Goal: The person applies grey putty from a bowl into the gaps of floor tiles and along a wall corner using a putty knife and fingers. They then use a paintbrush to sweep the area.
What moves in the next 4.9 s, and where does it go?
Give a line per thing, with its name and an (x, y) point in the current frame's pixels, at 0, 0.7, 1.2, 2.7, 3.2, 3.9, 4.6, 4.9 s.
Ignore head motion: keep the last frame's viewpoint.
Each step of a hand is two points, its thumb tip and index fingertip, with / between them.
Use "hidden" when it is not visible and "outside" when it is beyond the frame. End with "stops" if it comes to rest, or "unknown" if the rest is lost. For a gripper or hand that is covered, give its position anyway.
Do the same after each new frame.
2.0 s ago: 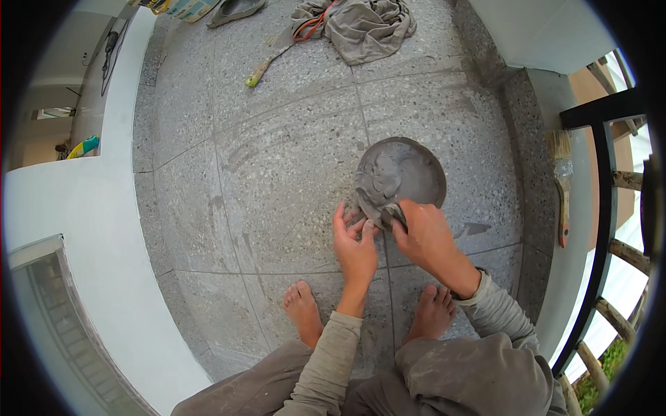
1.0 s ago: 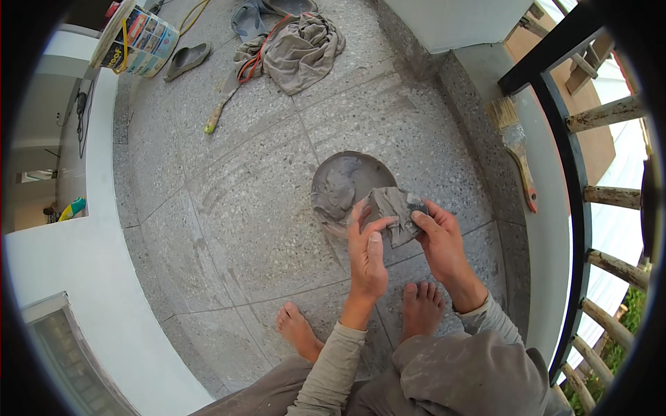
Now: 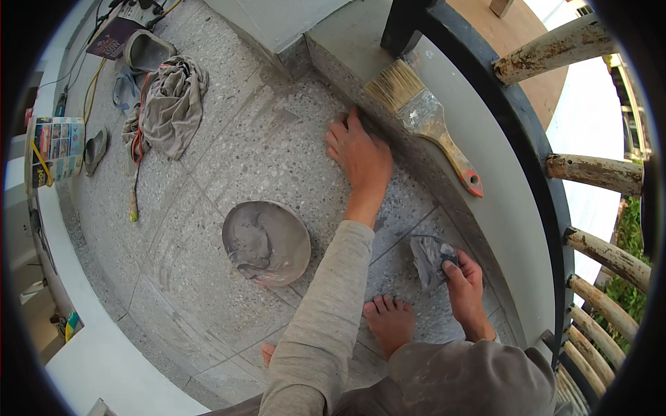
putty-covered putty knife: (432, 259) (466, 272) (463, 271) (474, 279) (483, 284) (452, 248) (461, 226) (471, 228)
left hand: (369, 135)/(353, 108) (428, 212)/(421, 176) (344, 134)/(330, 102) (446, 244)/(446, 212) (455, 237)/(443, 202) (414, 249)/(399, 212) (456, 234)/(427, 202) (459, 222)/(426, 196)
right hand: (446, 260)/(438, 246) (480, 276)/(474, 255) (479, 275)/(473, 254) (487, 284)/(484, 261) (496, 290)/(492, 268) (466, 254)/(460, 248) (473, 234)/(462, 230) (475, 231)/(463, 224)

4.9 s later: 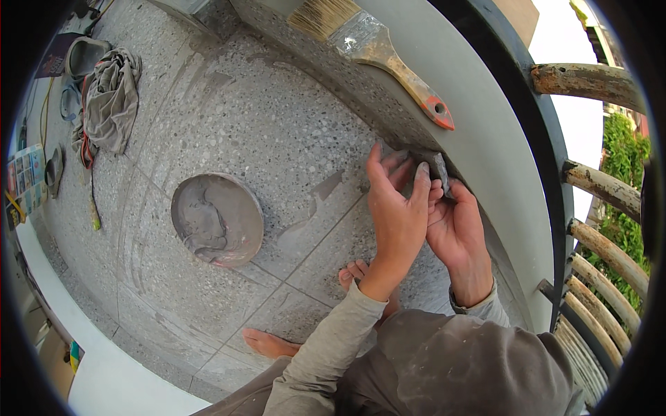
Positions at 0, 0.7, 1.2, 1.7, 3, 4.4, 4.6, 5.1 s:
putty-covered putty knife: (440, 173) (443, 172) (448, 223) (456, 226) (467, 224) (457, 219) stops
left hand: (423, 166)/(380, 142) (426, 165)/(391, 143) (412, 177)/(388, 148) (424, 177)/(401, 139) (448, 203)/(437, 158) (423, 199)/(417, 160) (419, 193)/(404, 154) (422, 188)/(408, 152)
right hand: (445, 176)/(430, 170) (447, 181)/(433, 169) (460, 227)/(452, 225) (469, 226)/(461, 221) (471, 224)/(464, 215) stops

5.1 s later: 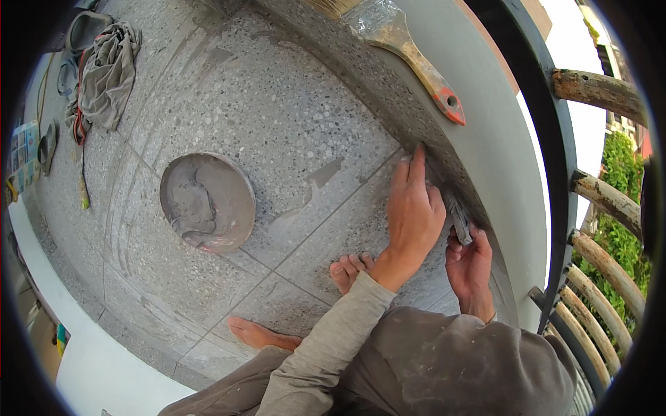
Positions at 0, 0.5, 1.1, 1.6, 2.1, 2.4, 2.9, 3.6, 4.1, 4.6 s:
putty-covered putty knife: (459, 218) (461, 224) (459, 218) (459, 218) (456, 219) (438, 227) (448, 226) (433, 166) (350, 93) (289, 131)
left hand: (425, 183)/(413, 144) (434, 181)/(418, 139) (422, 176)/(401, 140) (433, 169)/(419, 137) (411, 173)/(398, 130) (396, 162)/(391, 121) (381, 167)/(378, 125) (332, 145)/(317, 99) (257, 118)/(223, 93) (220, 137)/(197, 112)
right hand: (472, 224)/(467, 218) (470, 224)/(466, 216) (471, 224)/(465, 216) (472, 225)/(465, 217) (471, 224)/(464, 217) (448, 234)/(446, 225) (457, 231)/(454, 215) (419, 178)/(437, 150) (350, 107)/(360, 70) (302, 146)/(299, 111)

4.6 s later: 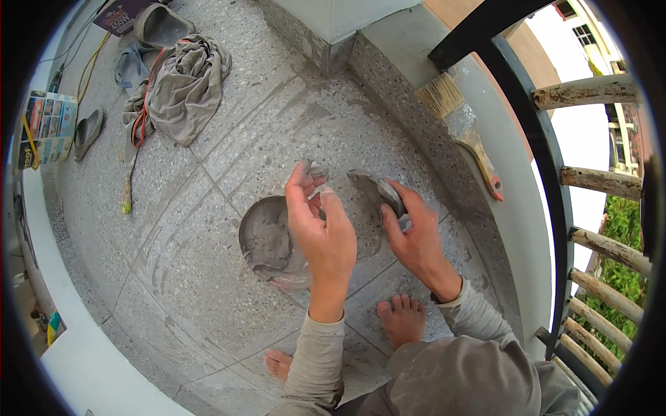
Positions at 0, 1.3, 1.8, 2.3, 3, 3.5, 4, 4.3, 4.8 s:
putty-covered putty knife: (379, 193) (456, 223) (451, 218) (392, 173) (396, 128) (358, 92) (356, 104) (349, 84) (327, 129)
left hand: (329, 188)/(306, 160) (405, 171)/(409, 146) (405, 179)/(408, 161) (360, 181)/(353, 154) (309, 160)/(300, 132) (294, 170)/(283, 149) (301, 129)/(289, 105) (291, 142)/(277, 120) (315, 144)/(271, 127)
right hand: (387, 207)/(389, 179) (462, 230)/(466, 211) (458, 223)/(461, 203) (403, 179)/(397, 165) (391, 141)/(400, 115) (360, 113)/(367, 82) (358, 112)/(362, 86) (351, 98)/(358, 70) (343, 140)/(344, 126)

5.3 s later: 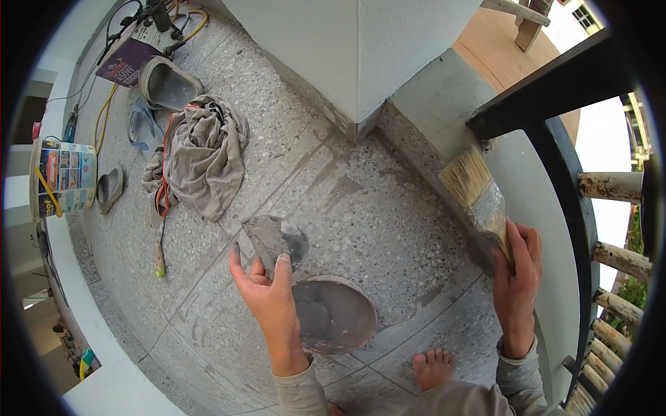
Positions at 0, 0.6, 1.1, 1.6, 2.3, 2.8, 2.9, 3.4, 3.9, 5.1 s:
putty-covered putty knife: (275, 242) (268, 252) (269, 252) (287, 250) (404, 235) (403, 243) (399, 247) (419, 238) (427, 248) (420, 254)
wooden paintbrush with red tip: (487, 209) (402, 161) (400, 159) (504, 205) (510, 205) stops
left hand: (285, 253)/(237, 243) (276, 267)/(234, 252) (275, 267)/(235, 249) (296, 264)/(251, 244) (386, 269)/(331, 231) (379, 243)/(372, 212) (375, 248)/(371, 217) (374, 239)/(387, 226) (366, 164)/(373, 140) (354, 158)/(366, 139)
right hand: (498, 250)/(509, 216) (430, 187)/(417, 160) (423, 185)/(417, 157) (524, 249)/(524, 223) (418, 234)/(408, 223) (419, 243)/(408, 225) (417, 247)/(405, 228) (438, 237)/(424, 229) (441, 250)/(430, 239) (434, 255)/(426, 240)

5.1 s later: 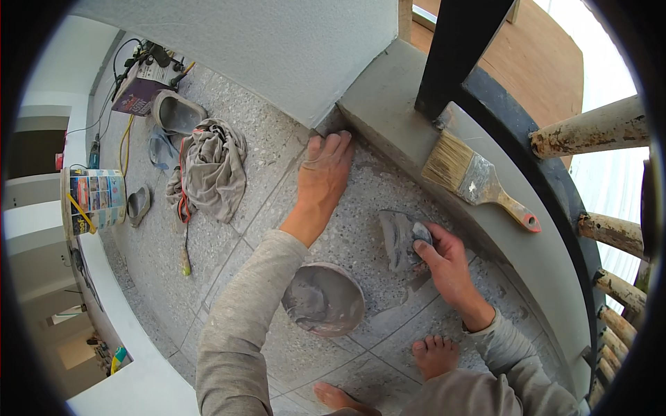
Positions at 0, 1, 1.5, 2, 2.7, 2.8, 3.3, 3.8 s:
left hand: (338, 156)/(347, 138) (352, 166)/(350, 132) (355, 172)/(360, 158) (345, 164)/(349, 154) (336, 175)/(340, 163) (328, 181)/(333, 169) (356, 176)/(360, 156) (361, 170)/(356, 146)

